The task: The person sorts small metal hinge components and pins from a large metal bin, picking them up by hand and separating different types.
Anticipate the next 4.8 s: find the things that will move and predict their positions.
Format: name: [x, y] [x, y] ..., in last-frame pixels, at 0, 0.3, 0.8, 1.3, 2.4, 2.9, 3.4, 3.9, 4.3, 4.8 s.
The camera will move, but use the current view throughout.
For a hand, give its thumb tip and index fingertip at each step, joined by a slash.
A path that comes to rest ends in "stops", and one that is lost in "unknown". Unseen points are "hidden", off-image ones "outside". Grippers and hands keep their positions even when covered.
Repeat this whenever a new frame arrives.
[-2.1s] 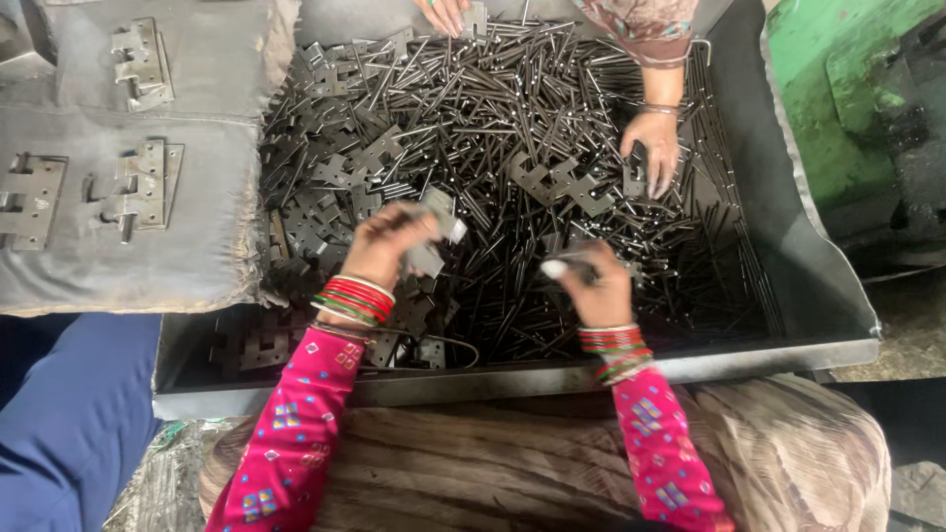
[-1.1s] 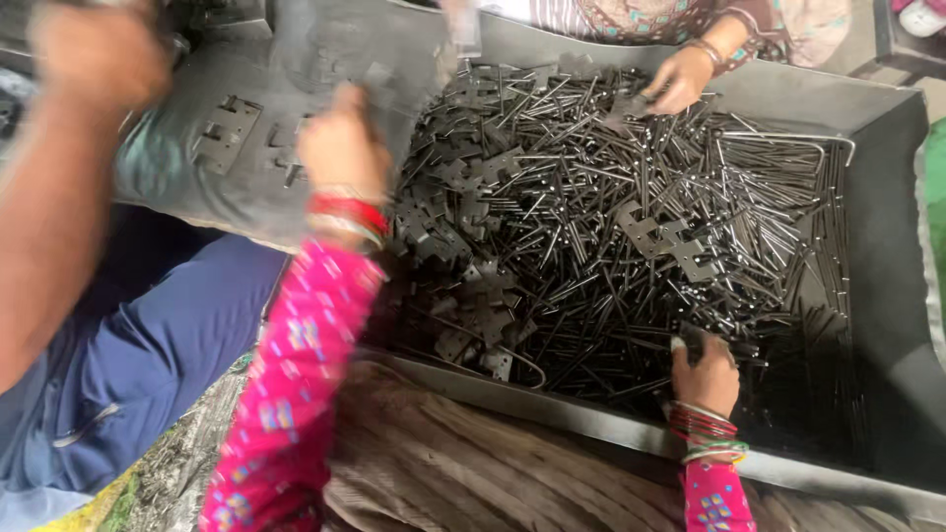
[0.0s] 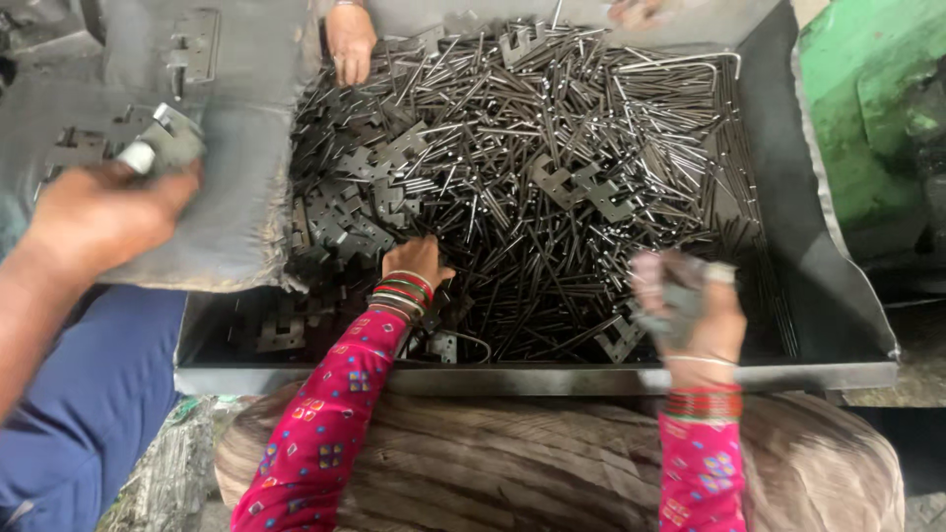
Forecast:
notched steel hinge leaf: [670, 306] [547, 242] [614, 279] [567, 284] [103, 161] [103, 161] [103, 161] hidden hidden hidden
notched steel hinge leaf: hidden [424, 224] [454, 181] [548, 266] [76, 162] [76, 162] [76, 162] hidden hidden hidden
notched steel hinge leaf: hidden hidden hidden hidden [744, 294] [549, 284] [647, 268] [547, 267] [214, 108] [200, 174]
notched steel hinge leaf: hidden hidden hidden hidden hidden [460, 229] [428, 178] [526, 280] [205, 116] [174, 175]
notched steel hinge leaf: [602, 192] [602, 192] [602, 192] [602, 192] [602, 192] [602, 192] [602, 192] [602, 192] [607, 191] [650, 211]
left hand: [452, 273]/[428, 252] [433, 256]/[432, 241] [417, 222]/[432, 175] [518, 277]/[530, 266] [433, 298]/[428, 298] [435, 221]/[445, 220] [418, 198]/[412, 165] [542, 310]/[539, 264] [216, 171]/[209, 139] [431, 267]/[425, 276]
right hand: [731, 262]/[680, 262] [536, 255]/[558, 244] [624, 250]/[608, 243] [578, 300]/[573, 276] [864, 315]/[757, 274] [533, 294]/[561, 288] [602, 289]/[605, 280] [557, 263]/[540, 266] [637, 222]/[640, 194] [691, 211]/[698, 198]

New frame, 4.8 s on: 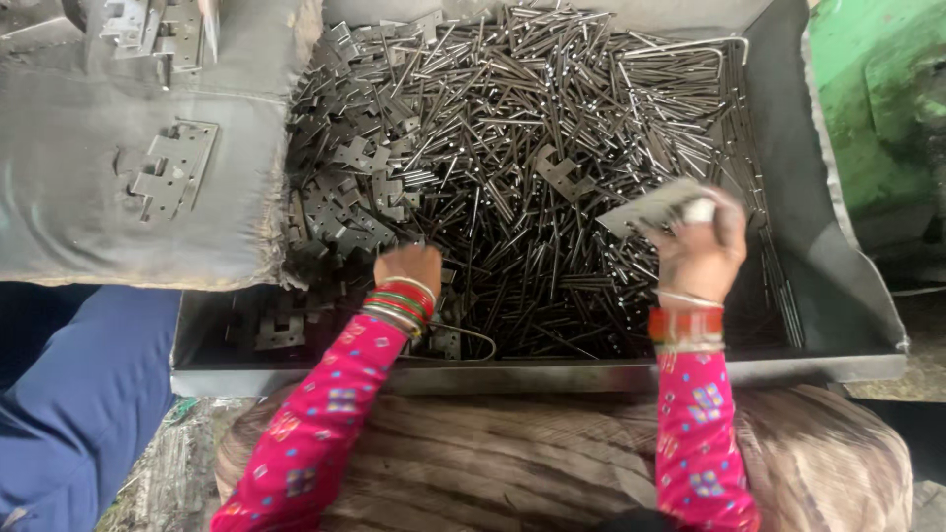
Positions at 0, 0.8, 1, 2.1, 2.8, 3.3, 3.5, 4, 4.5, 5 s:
notched steel hinge leaf: [650, 208] [538, 258] [604, 273] [368, 132] [162, 166] [162, 166] [162, 166] [162, 166] hidden hidden
notched steel hinge leaf: hidden [434, 261] [443, 238] [355, 139] [139, 167] [139, 167] [139, 167] [139, 167] hidden hidden
notched steel hinge leaf: [562, 173] [562, 173] [562, 173] [605, 186] [722, 272] [548, 267] [489, 266] [671, 265] [616, 299] [454, 201]
notched steel hinge leaf: hidden hidden hidden hidden hidden [376, 190] [441, 198] [482, 205] [478, 187] [436, 198]
left hand: [427, 265]/[421, 275] [428, 274]/[418, 265] [440, 233]/[435, 227] [341, 190]/[338, 176] [409, 247]/[411, 250] [378, 226]/[374, 228] [407, 205]/[408, 189] [433, 198]/[446, 194] [458, 210]/[451, 184] [415, 219]/[418, 211]
right hand: [692, 208]/[699, 195] [521, 266]/[543, 265] [607, 256]/[584, 255] [604, 206]/[605, 188] [723, 300]/[701, 266] [534, 271]/[545, 257] [513, 280]/[502, 265] [669, 247]/[659, 247] [602, 279]/[583, 266] [579, 296]/[570, 266]

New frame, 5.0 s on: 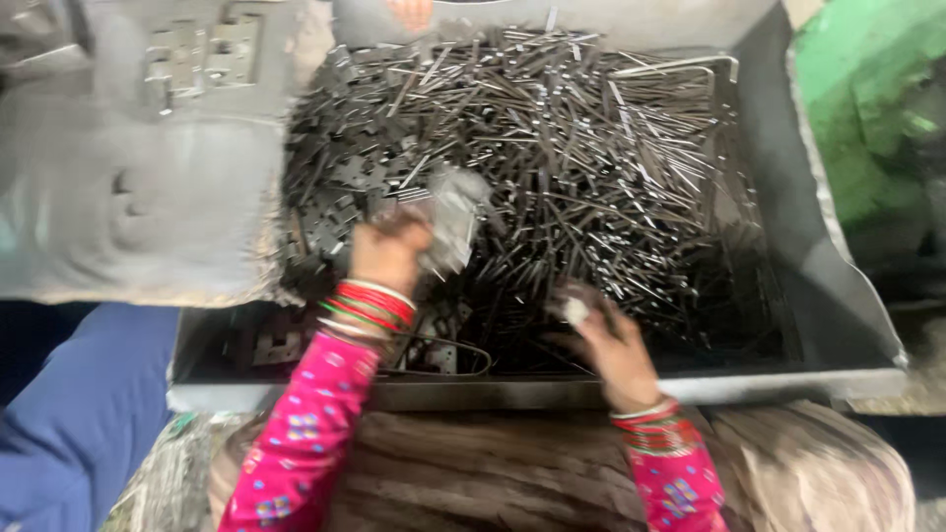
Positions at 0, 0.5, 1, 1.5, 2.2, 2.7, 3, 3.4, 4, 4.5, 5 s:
notched steel hinge leaf: [458, 222] hidden hidden hidden hidden [193, 195] [193, 195] [193, 195] [193, 195] hidden hidden
notched steel hinge leaf: [440, 219] hidden hidden hidden hidden [173, 195] [173, 195] [173, 195] [173, 195] hidden hidden
left hand: [421, 237]/[424, 230] [277, 166]/[246, 142] [379, 274]/[368, 241] [360, 351]/[356, 308] [496, 314]/[492, 292] [531, 299]/[535, 282] [494, 331]/[502, 315] [483, 366]/[498, 355] [594, 431]/[597, 449] [626, 388]/[604, 361] [645, 414]/[647, 396]
right hand: [580, 317]/[572, 287] [712, 324]/[716, 314] [936, 330]/[920, 312] outside [622, 381]/[652, 324] [677, 354]/[700, 330] [676, 355]/[688, 332] [679, 394]/[664, 392] [765, 468]/[726, 463] [780, 482]/[735, 475] [780, 482]/[742, 468]

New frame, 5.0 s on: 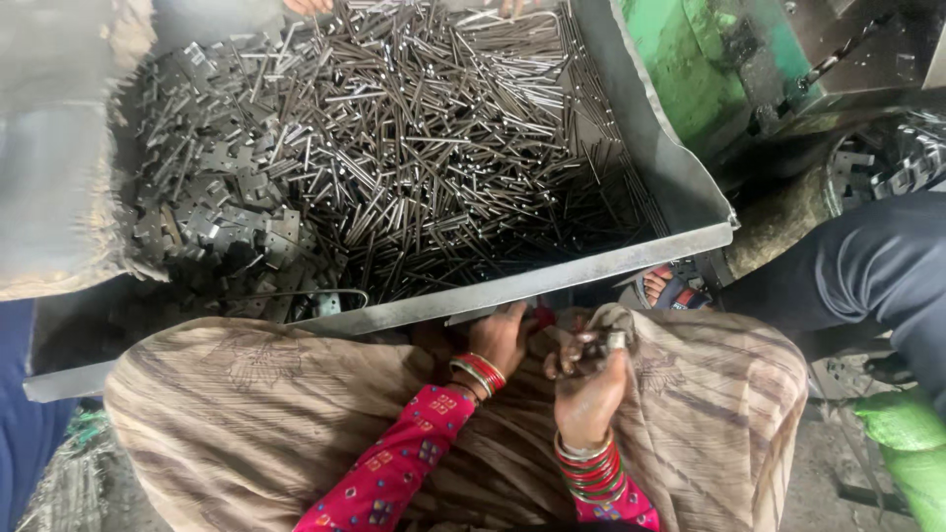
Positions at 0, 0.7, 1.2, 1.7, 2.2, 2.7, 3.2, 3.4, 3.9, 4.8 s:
red cloth rag: [541, 316] [546, 265] [654, 225] [642, 287] [648, 302] [639, 261] [512, 330] [545, 315] [531, 329] [503, 310]
left hand: [527, 327]/[526, 311] [542, 236]/[533, 233] [588, 256]/[575, 217] [453, 326]/[453, 332] [448, 312]/[469, 266] [476, 351]/[509, 316] [432, 307]/[447, 278] [500, 429]/[517, 415] [437, 231]/[452, 151] [399, 272]/[433, 233]
right hand: [619, 339]/[589, 337] [567, 309]/[570, 298] [610, 248]/[607, 236] [684, 264]/[674, 282] [795, 361]/[796, 369] [574, 284]/[569, 233] [551, 287]/[511, 298] [561, 249]/[538, 252] [468, 294]/[442, 252] [544, 214]/[517, 197]

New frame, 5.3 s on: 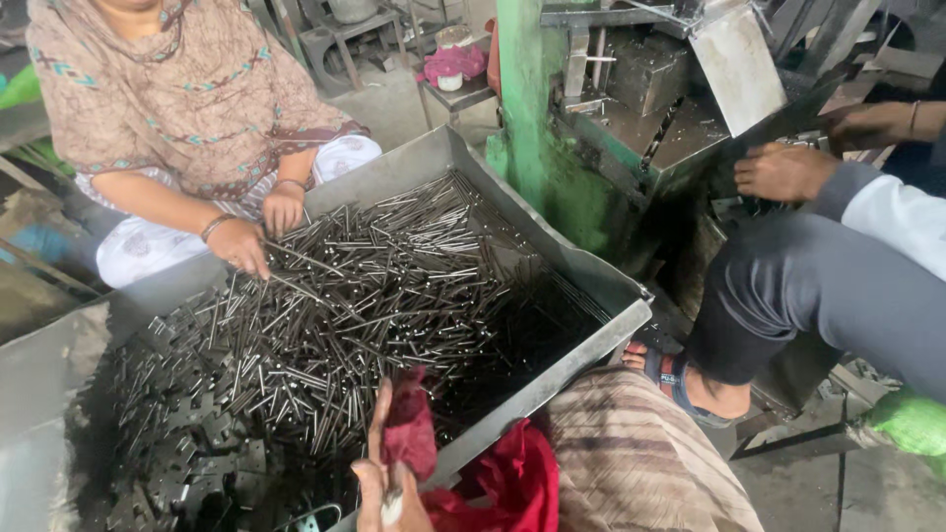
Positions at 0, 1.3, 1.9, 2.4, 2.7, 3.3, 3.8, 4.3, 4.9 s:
red cloth rag: [473, 458] [458, 487] [464, 491] [404, 529] outside [336, 491] [324, 451] [376, 442] [275, 503]
left hand: [385, 446]/[410, 412] [288, 476]/[328, 485] [298, 466]/[339, 483] [288, 498]/[316, 473] [254, 505]/[296, 505] [282, 485]/[327, 516] [307, 484]/[320, 459] [327, 506]/[362, 529] [288, 508]/[283, 479]
right hand: [739, 143]/[724, 149] [363, 523]/[338, 520] [402, 469]/[334, 512] outside/[286, 497] [383, 449]/[266, 492] [398, 467]/[337, 513] [347, 437]/[330, 474] [386, 408]/[398, 463] [322, 498]/[311, 461]

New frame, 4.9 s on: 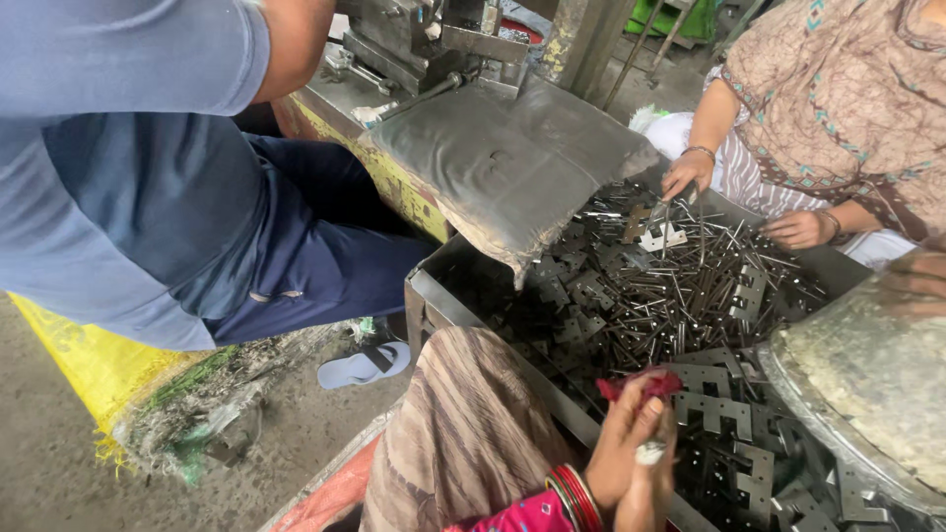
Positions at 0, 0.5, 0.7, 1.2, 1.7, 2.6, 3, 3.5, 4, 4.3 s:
red cloth rag: [643, 387] [667, 421] [685, 471] [656, 466] [734, 472] [711, 510] outside outside outside outside
left hand: [660, 409]/[670, 390] [628, 387]/[661, 402] [685, 446]/[681, 424] [634, 390]/[645, 433] [683, 463]/[756, 531] [698, 450]/[715, 429] outside/[753, 516] [645, 423]/[711, 420] [703, 500]/[710, 446] outside/[734, 487]
right hand: [671, 433]/[672, 398] [741, 475]/[690, 439] [694, 444]/[642, 413] [646, 480]/[652, 446] [776, 463]/[740, 433] [752, 486]/[743, 445] [740, 489]/[720, 466] [670, 486]/[715, 455] [669, 486]/[680, 458] [811, 519]/[784, 487]

